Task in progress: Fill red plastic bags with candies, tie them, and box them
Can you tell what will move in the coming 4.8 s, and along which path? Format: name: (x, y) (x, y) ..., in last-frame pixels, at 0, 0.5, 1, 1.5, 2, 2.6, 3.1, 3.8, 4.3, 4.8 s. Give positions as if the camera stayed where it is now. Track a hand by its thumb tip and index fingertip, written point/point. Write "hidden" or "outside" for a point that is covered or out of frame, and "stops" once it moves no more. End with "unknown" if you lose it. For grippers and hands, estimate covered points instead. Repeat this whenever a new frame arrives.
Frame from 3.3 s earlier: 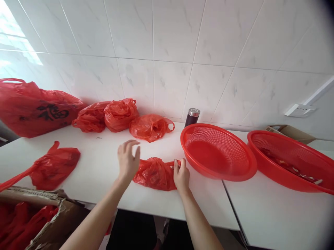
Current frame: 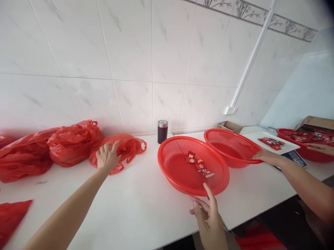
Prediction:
red bag holding spare bags: (119, 151) (118, 164) (118, 186) (131, 172) (122, 149) (126, 149) (128, 135) (127, 140) (132, 141) (132, 141)
small red plastic bag: hidden hidden (127, 176) (146, 186) (149, 188) (141, 201) (142, 202) (143, 203) (143, 203) (145, 205)
left hand: (119, 155)/(117, 144) (117, 160)/(108, 163) (116, 168)/(113, 164) (123, 157)/(121, 159) (116, 148)/(110, 141) (106, 150)/(104, 150) (113, 109)/(116, 112) (104, 119)/(100, 116) (126, 157)/(127, 150) (127, 176)/(128, 177)
right hand: (195, 202)/(201, 187) (148, 181)/(143, 182) (132, 180)/(130, 180) (155, 199)/(151, 202) (167, 221)/(164, 217) (158, 228)/(154, 231) unknown

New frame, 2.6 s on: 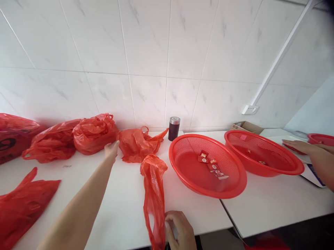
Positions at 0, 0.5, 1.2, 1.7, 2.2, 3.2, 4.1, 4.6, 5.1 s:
red bag holding spare bags: (139, 144) (142, 129) (141, 135) (144, 136) stops
small red plastic bag: (154, 194) (154, 196) (155, 197) (155, 197) (157, 199) (143, 211) (150, 210) (158, 208) (160, 217)
left hand: (121, 142)/(119, 143) (130, 104)/(132, 107) (121, 113)/(117, 111) (139, 151)/(140, 144) (141, 169)/(141, 170) (118, 210)/(124, 188) (132, 209)/(126, 184) (133, 207)/(127, 184) (132, 211)/(130, 193)

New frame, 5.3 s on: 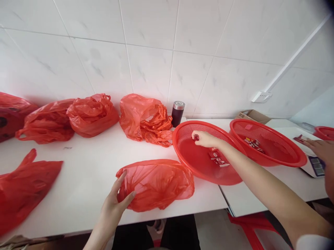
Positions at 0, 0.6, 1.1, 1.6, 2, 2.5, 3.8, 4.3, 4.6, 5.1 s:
small red plastic bag: (156, 184) (157, 184) (154, 184) (156, 184) (151, 188) (148, 190) (134, 180) (137, 181) (132, 192) (137, 186)
handful of red wrapped candies: (196, 138) (151, 179) (151, 179) (151, 179) (151, 179) (151, 179) hidden hidden hidden hidden
handful of red and white candies: (219, 158) (219, 158) (218, 159) (179, 156) (154, 176) (153, 178) hidden hidden hidden hidden
left hand: (134, 187)/(126, 171) (137, 190)/(130, 170) (135, 193)/(128, 174) (137, 191)/(129, 172) (134, 194)/(127, 174) (133, 196)/(125, 175) (77, 129)/(74, 116) (78, 124)/(85, 133) (116, 133)/(121, 118) (148, 139)/(144, 154)
right hand: (196, 143)/(194, 141) (174, 156)/(167, 150) (213, 164)/(209, 156) (175, 156)/(175, 150) (155, 175)/(157, 171) (162, 183)/(157, 186) (219, 132)/(204, 115) (205, 126)/(196, 115) (188, 128)/(181, 128) (153, 148)/(148, 145)

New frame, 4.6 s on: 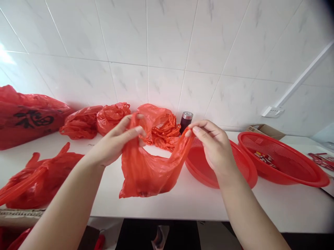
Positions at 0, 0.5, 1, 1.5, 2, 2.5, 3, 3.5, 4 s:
small red plastic bag: (150, 170) (151, 173) (152, 169) (153, 185) (150, 181) (156, 182) (156, 178) (152, 178) (146, 182)
left hand: (142, 128)/(144, 119) (162, 137)/(158, 149) (149, 156)/(156, 161) (149, 161)/(157, 158) (133, 169)/(138, 167) (141, 161)/(144, 166) (147, 158)/(146, 161) (136, 156)/(137, 160) (135, 156)/(138, 169)
right hand: (194, 128)/(189, 128) (165, 145)/(162, 141) (163, 144)/(157, 143) (157, 163)/(157, 168) (165, 174)/(169, 175) (170, 172)/(173, 173) (171, 172)/(169, 171) (166, 175)/(174, 183) (146, 178)/(149, 170)

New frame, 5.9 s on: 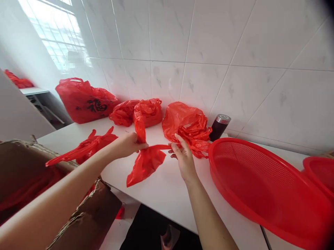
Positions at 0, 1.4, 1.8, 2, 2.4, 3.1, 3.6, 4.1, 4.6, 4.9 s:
small red plastic bag: (146, 162) (110, 151) (110, 147) (116, 147) stops
small red plastic bag: hidden (199, 148) (195, 145) (186, 146) (193, 164) (190, 172) (182, 181) (180, 187) (185, 197) (190, 189)
left hand: (147, 145)/(141, 148) (114, 152)/(108, 144) (120, 136)/(117, 130) (146, 145)/(146, 138) (180, 159)/(183, 160) (181, 168)/(186, 164) (166, 166)/(164, 168) (169, 178)/(176, 175) (170, 171)/(173, 173) (171, 176)/(173, 174)
right hand: (176, 145)/(176, 137) (169, 172)/(166, 174) (193, 154)/(192, 149) (189, 158)/(187, 156) (212, 164)/(205, 162) (193, 189)/(192, 185) (204, 216)/(195, 207) (197, 222)/(181, 212) outside/(202, 247) (181, 198)/(177, 196)

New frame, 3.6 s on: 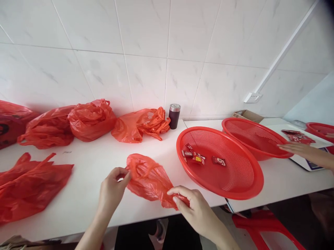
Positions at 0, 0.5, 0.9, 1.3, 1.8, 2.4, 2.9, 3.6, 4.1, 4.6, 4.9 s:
small red plastic bag: (150, 180) (148, 188) (157, 193) (161, 182) (149, 185) (153, 182) (162, 213) (158, 191) (159, 185) (153, 184) (155, 185)
handful of dark red candies: (188, 151) (188, 151) (188, 151) (188, 151) (188, 151) (188, 151) (188, 148) (191, 138) (155, 178) (153, 183) (153, 183)
left hand: (132, 172)/(130, 176) (138, 183)/(144, 177) (139, 176)/(143, 175) (141, 180)/(143, 177) (127, 187)/(129, 182) (129, 179)/(135, 167) (135, 196)/(137, 183) (136, 187)/(130, 172) (141, 181)/(130, 167) (135, 189)/(125, 171) (138, 190)/(126, 171)
right hand: (176, 199)/(168, 197) (171, 210)/(155, 210) (193, 227)/(181, 227) (155, 196)/(151, 196) (160, 191)/(163, 192) (160, 202)/(157, 177) (183, 150)/(182, 143) (185, 141)/(187, 140) (152, 178)/(149, 165) (208, 161)/(210, 152) (194, 169)/(195, 155)

